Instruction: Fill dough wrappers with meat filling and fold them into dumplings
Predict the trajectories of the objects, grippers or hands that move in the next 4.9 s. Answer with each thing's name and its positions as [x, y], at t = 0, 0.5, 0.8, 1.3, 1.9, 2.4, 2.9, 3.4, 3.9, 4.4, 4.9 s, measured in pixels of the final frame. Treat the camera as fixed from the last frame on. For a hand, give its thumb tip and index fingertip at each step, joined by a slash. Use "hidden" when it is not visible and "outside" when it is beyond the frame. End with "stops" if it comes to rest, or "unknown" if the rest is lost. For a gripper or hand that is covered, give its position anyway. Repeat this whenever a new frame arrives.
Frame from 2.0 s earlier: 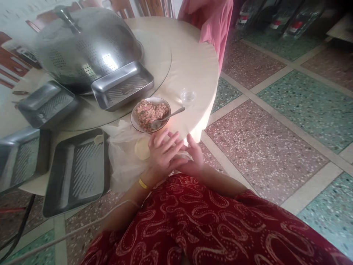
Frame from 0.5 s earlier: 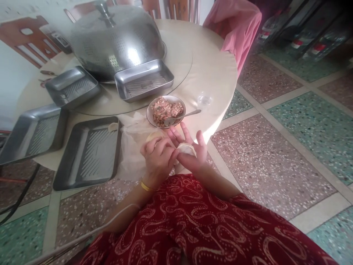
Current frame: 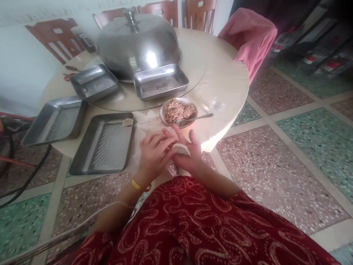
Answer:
folded dumpling: [181, 149] [151, 151] [145, 148] [125, 142] [126, 129] [130, 128] [129, 129] [128, 130] [128, 130] [128, 129] hidden
left hand: [174, 148]/[174, 140] [151, 154]/[153, 141] [141, 155]/[148, 142] [125, 142]/[132, 137] [125, 132]/[128, 129] [130, 131]/[133, 130] unknown
right hand: [190, 130]/[172, 124] [156, 130]/[139, 128] [146, 129]/[133, 131] [136, 125]/[126, 127] [174, 124]/[159, 124] [181, 123]/[166, 124] [189, 124]/[174, 123] [205, 124]/[193, 126] [201, 123]/[191, 126] [204, 124]/[193, 127] [206, 126]/[196, 128]

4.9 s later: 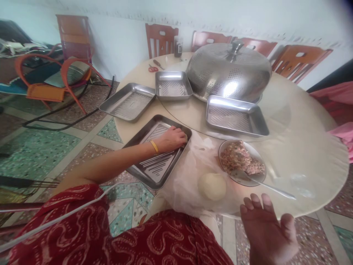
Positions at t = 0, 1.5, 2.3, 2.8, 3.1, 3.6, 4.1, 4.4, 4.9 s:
round dough wrapper: hidden hidden hidden [216, 184] [216, 184] [218, 182] [220, 182] [218, 177] [234, 160]
left hand: [185, 144]/[182, 145] [180, 139]/[175, 139] [180, 139]/[176, 138] [217, 176]/[213, 171] [219, 174]/[212, 172] [213, 197]/[213, 190] [215, 185]/[211, 184] [218, 172]/[214, 173] [211, 163]/[227, 173]
right hand: [293, 215]/[265, 197] [290, 219]/[262, 199] [259, 212]/[256, 206] [228, 194]/[223, 183] [227, 191]/[223, 181] [228, 194]/[223, 183] [229, 197]/[224, 186] [225, 182]/[221, 177] [237, 155]/[235, 155]

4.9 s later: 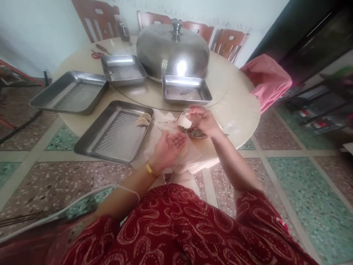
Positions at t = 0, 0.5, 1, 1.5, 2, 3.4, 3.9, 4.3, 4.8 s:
round dough wrapper: [185, 121] [183, 143] [187, 152] [193, 159] [187, 152] stops
left hand: [169, 129]/[182, 132] [170, 126]/[193, 126] [179, 133]/[197, 135] [188, 140]/[206, 143] [180, 138]/[195, 139] [182, 139]/[195, 142] stops
right hand: [185, 116]/[185, 117] [203, 155]/[198, 150] [226, 140]/[227, 134] [199, 150]/[196, 151] [219, 137]/[216, 137] [216, 135]/[211, 134] [214, 134]/[209, 136] [219, 129]/[214, 132] [221, 132]/[217, 134]

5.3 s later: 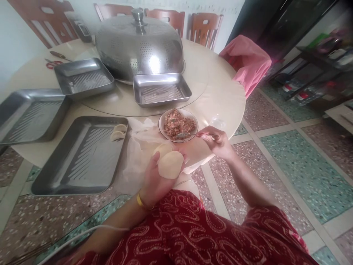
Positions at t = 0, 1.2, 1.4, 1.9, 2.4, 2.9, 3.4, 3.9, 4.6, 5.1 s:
metal spoon: [194, 135] [191, 136] [193, 135] [193, 136] [194, 131] [197, 128] [197, 128] [195, 131] [194, 132] [192, 152]
right hand: [197, 136]/[194, 138] [194, 136]/[191, 138] [197, 131]/[195, 135] [202, 125]/[199, 132] [196, 120]/[195, 129] [198, 117]/[198, 126] [200, 126]/[198, 128] [200, 132]/[196, 133] [200, 123]/[198, 130] [207, 152]/[200, 154]

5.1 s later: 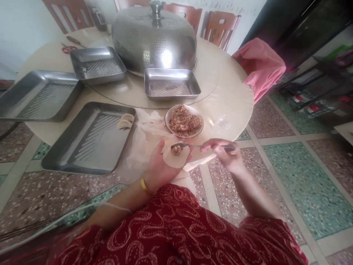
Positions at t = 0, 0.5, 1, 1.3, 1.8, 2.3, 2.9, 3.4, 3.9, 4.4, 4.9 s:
metal spoon: [197, 146] [199, 149] [197, 155] [207, 132] [194, 132] [197, 130] [197, 148] [200, 150] [201, 147] [198, 152] [199, 146]
right hand: [212, 148]/[204, 149] [217, 154]/[209, 154] [211, 164]/[203, 161] [217, 139]/[211, 137] [197, 132]/[193, 133] [205, 125]/[202, 129] [210, 153]/[203, 150] [216, 156]/[208, 155] [217, 156]/[209, 154] [211, 160]/[204, 155] [214, 156]/[208, 152]

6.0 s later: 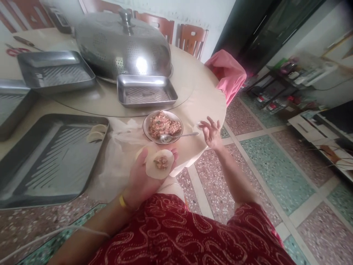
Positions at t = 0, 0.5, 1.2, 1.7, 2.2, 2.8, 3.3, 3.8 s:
round dough wrapper: [159, 164] [162, 165] [162, 174] [164, 174] [167, 169] [159, 163] [152, 158] [151, 158]
left hand: [149, 149]/[170, 149] [150, 147]/[173, 148] [146, 151]/[170, 155] [146, 152]/[174, 155] [150, 149]/[177, 153] [148, 148]/[175, 145] [136, 146]/[162, 141] [129, 143]/[158, 139]
right hand: [205, 126]/[197, 126] [211, 151]/[194, 138] [178, 162]/[159, 158] [183, 147]/[164, 152] [203, 125]/[198, 128] [157, 186]/[144, 166] [153, 201]/[141, 180] [167, 193]/[157, 178]

